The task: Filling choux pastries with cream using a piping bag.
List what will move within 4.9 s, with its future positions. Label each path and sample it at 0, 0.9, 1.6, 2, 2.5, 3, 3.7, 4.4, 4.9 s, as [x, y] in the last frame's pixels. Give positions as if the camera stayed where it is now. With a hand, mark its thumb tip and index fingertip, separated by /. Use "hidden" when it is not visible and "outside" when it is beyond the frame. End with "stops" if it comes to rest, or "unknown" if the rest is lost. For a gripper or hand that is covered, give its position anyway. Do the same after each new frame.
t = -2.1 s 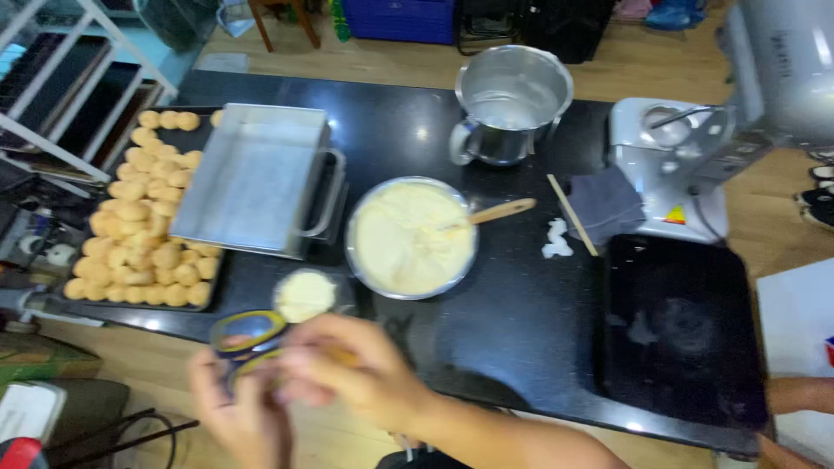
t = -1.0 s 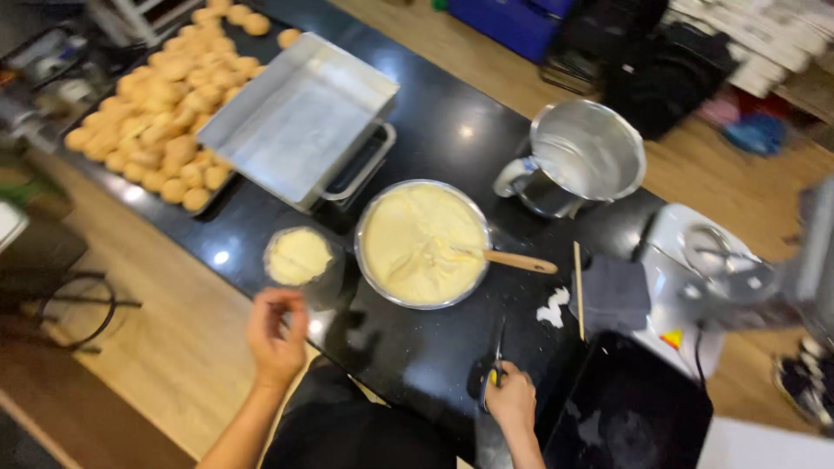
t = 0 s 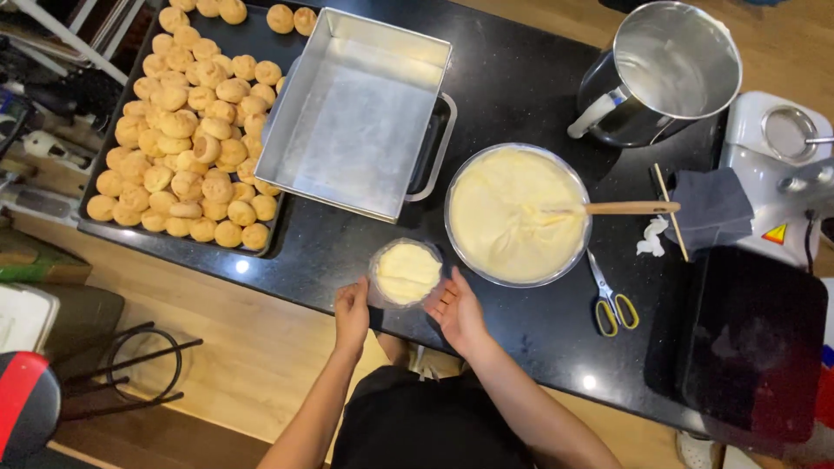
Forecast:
cream-filled piping bag: [407, 272] [405, 312] [435, 331] [440, 326] [510, 409] outside [539, 371] outside [692, 261]
left hand: [360, 281]/[367, 293] [339, 273]/[342, 279] [312, 305]/[308, 300] [427, 306]/[415, 249] [430, 302]/[430, 286] [663, 415]/[650, 355] [633, 251]/[605, 216] [511, 336]/[543, 288] [583, 266]/[589, 208]
right hand: [457, 270]/[441, 282] [457, 264]/[441, 276] [467, 264]/[471, 253] [492, 248]/[478, 244] [430, 317]/[418, 256] [438, 281]/[418, 239] [470, 208]/[459, 182] [573, 259]/[477, 296] [573, 147]/[534, 106]

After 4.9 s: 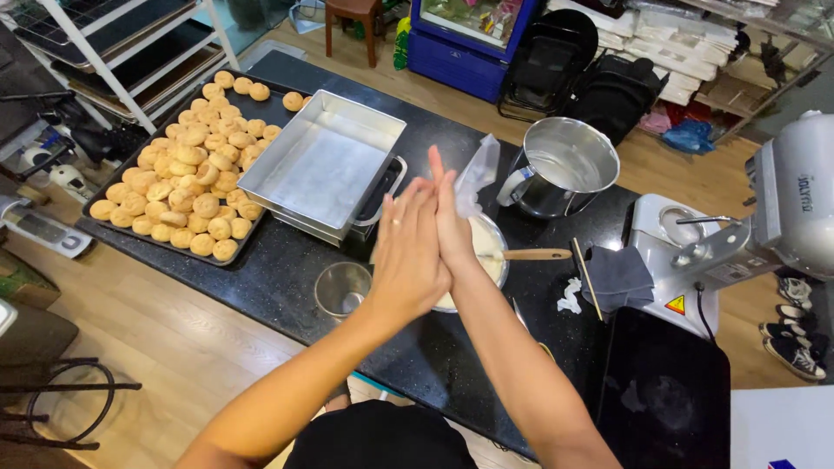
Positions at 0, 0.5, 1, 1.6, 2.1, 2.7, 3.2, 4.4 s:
yellow and navy handled scissors: [526, 330] [526, 330] [527, 343] [526, 347] [532, 372] [549, 373] [546, 371] hidden
cream-filled piping bag: [469, 202] [411, 291] [414, 246] [469, 292] [480, 291] [487, 296] [484, 299] [545, 227]
left hand: [443, 242]/[441, 196] [426, 234]/[424, 244] [364, 195]/[376, 207] [425, 250]/[435, 259] [433, 251]/[444, 260] [441, 256]/[453, 268] [439, 260]/[452, 272] [527, 245]/[527, 232]
right hand: [453, 175]/[436, 153] [645, 173]/[588, 147] [525, 376]/[536, 365] [522, 377]/[547, 363] [520, 391]/[516, 382] [541, 377]/[532, 378] [539, 377]/[530, 378] [473, 258]/[495, 219]

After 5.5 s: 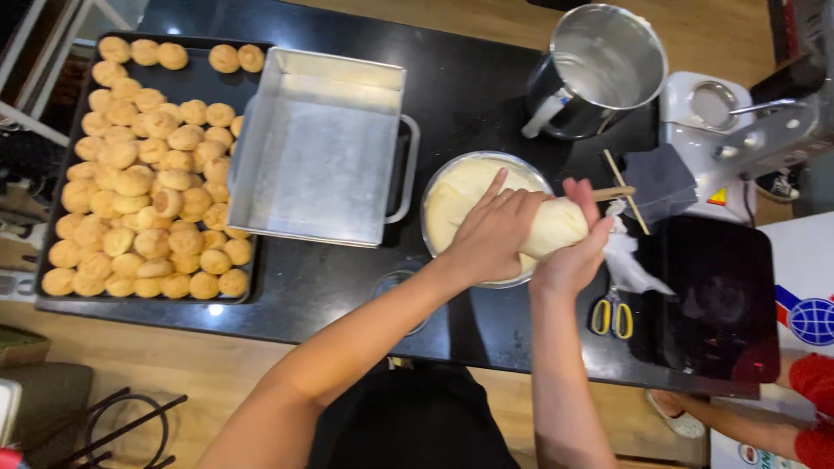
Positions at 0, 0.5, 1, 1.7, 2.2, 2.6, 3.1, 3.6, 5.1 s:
cream-filled piping bag: [553, 227] [567, 231] [560, 247] [497, 224] [461, 211] [448, 209] [472, 217] [493, 215] [523, 220]
golden choux pastry: [233, 283] [233, 283] [233, 283] [233, 280] [229, 275] [307, 201] [353, 197] [384, 202] [423, 200]
left hand: [513, 247]/[545, 197] [351, 253]/[337, 245] [249, 250]/[255, 254] [230, 286]/[214, 272] [228, 277]/[218, 271] [272, 209]/[271, 184] [317, 209]/[327, 176] [373, 222]/[369, 180] [417, 212]/[419, 182]
right hand: [611, 221]/[582, 185] [630, 239]/[610, 225] [608, 261]/[600, 238] [539, 228]/[534, 200] [513, 203]/[497, 173] [524, 199]/[498, 189] [567, 213]/[528, 222] [597, 207]/[562, 224] [627, 219]/[592, 239]

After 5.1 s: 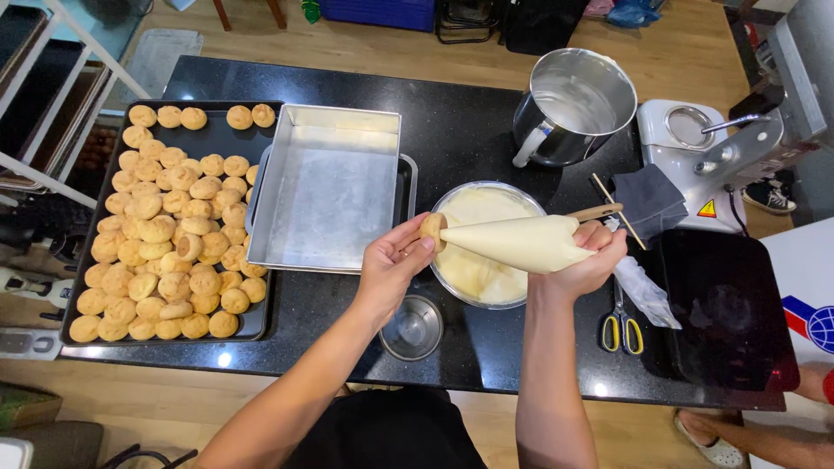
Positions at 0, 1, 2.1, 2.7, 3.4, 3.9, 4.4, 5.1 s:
cream-filled piping bag: [528, 244] [535, 250] [575, 293] [575, 297] [568, 266] [569, 262] [574, 285] [494, 266]
golden choux pastry: [433, 232] [440, 239] [460, 277] [455, 293] [364, 257] stops
golden choux pastry: [235, 301] [235, 301] [235, 301] [235, 301] [235, 301] [235, 301] [224, 300] [346, 279]
left hand: [430, 241]/[429, 215] [435, 250]/[434, 224] [464, 296]/[468, 264] [460, 317]/[464, 283] [354, 272]/[349, 265] [365, 348]/[367, 332] [227, 306]/[216, 294] [317, 295]/[320, 267]
right hand: [625, 235]/[594, 256] [632, 243]/[601, 264] [653, 318]/[628, 317] [652, 319]/[629, 320] [637, 279]/[619, 282] [626, 286]/[623, 273] [623, 300]/[619, 298] [556, 250]/[548, 244]

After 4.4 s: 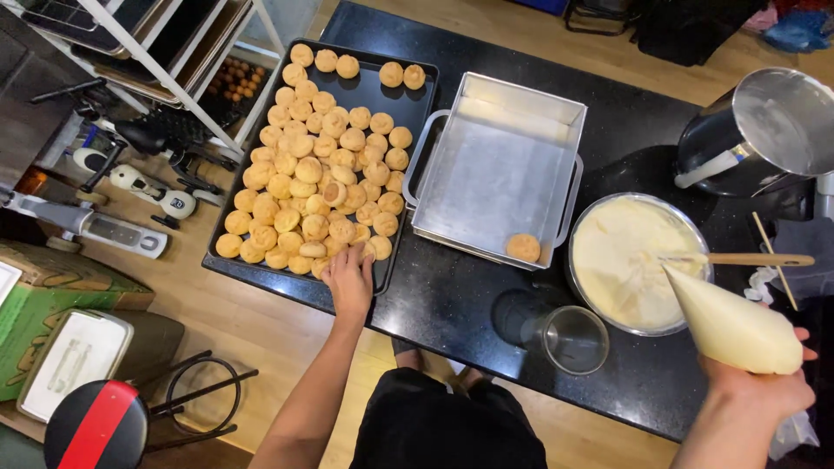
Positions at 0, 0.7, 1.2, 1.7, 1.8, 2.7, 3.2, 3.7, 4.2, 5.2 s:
cream-filled piping bag: [739, 330] [673, 290] [715, 307] [729, 305] [728, 305] [730, 311] [727, 311] [720, 309] [705, 309] [747, 329]
golden choux pastry: [361, 250] [524, 264] [588, 277] [591, 275] [593, 275] [608, 275] [608, 277] [617, 278] [608, 277] [522, 226]
left hand: [370, 258]/[362, 244] [523, 279]/[521, 250] [617, 309]/[607, 260] [621, 306]/[608, 261] [623, 305]/[610, 260] [639, 305]/[628, 265] [639, 305]/[628, 266] [644, 309]/[635, 262] [634, 299]/[629, 266] [550, 244]/[548, 220]
right hand: [800, 361]/[807, 360] [756, 293]/[758, 285] outside/[818, 338] outside outside outside/[833, 338] outside/[827, 337] outside/[810, 338] [820, 331]/[792, 342] outside

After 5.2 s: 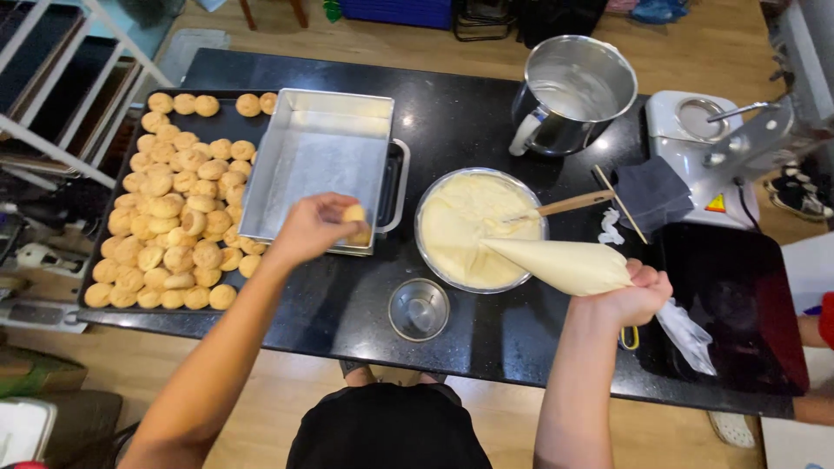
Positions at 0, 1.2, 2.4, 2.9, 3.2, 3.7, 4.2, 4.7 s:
cream-filled piping bag: [571, 266] [469, 220] [513, 203] [535, 244] [547, 257] stops
golden choux pastry: [353, 215] [335, 237] stops
golden choux pastry: [223, 297] [223, 297] [223, 297] [223, 297] [223, 297] [219, 304] [230, 300] [270, 256]
left hand: [361, 224]/[363, 203] [492, 151]/[504, 146] [501, 240]/[504, 176] [519, 287]/[533, 223] [387, 230]/[374, 203] [233, 317]/[211, 301] [233, 299]/[225, 299] [264, 260]/[252, 252]
right hand: [658, 273]/[640, 289] [473, 163]/[473, 163] [569, 182]/[534, 164] [576, 212]/[543, 224] [629, 248]/[594, 250] [631, 262]/[600, 251] [634, 269]/[601, 257] [628, 273]/[598, 250]

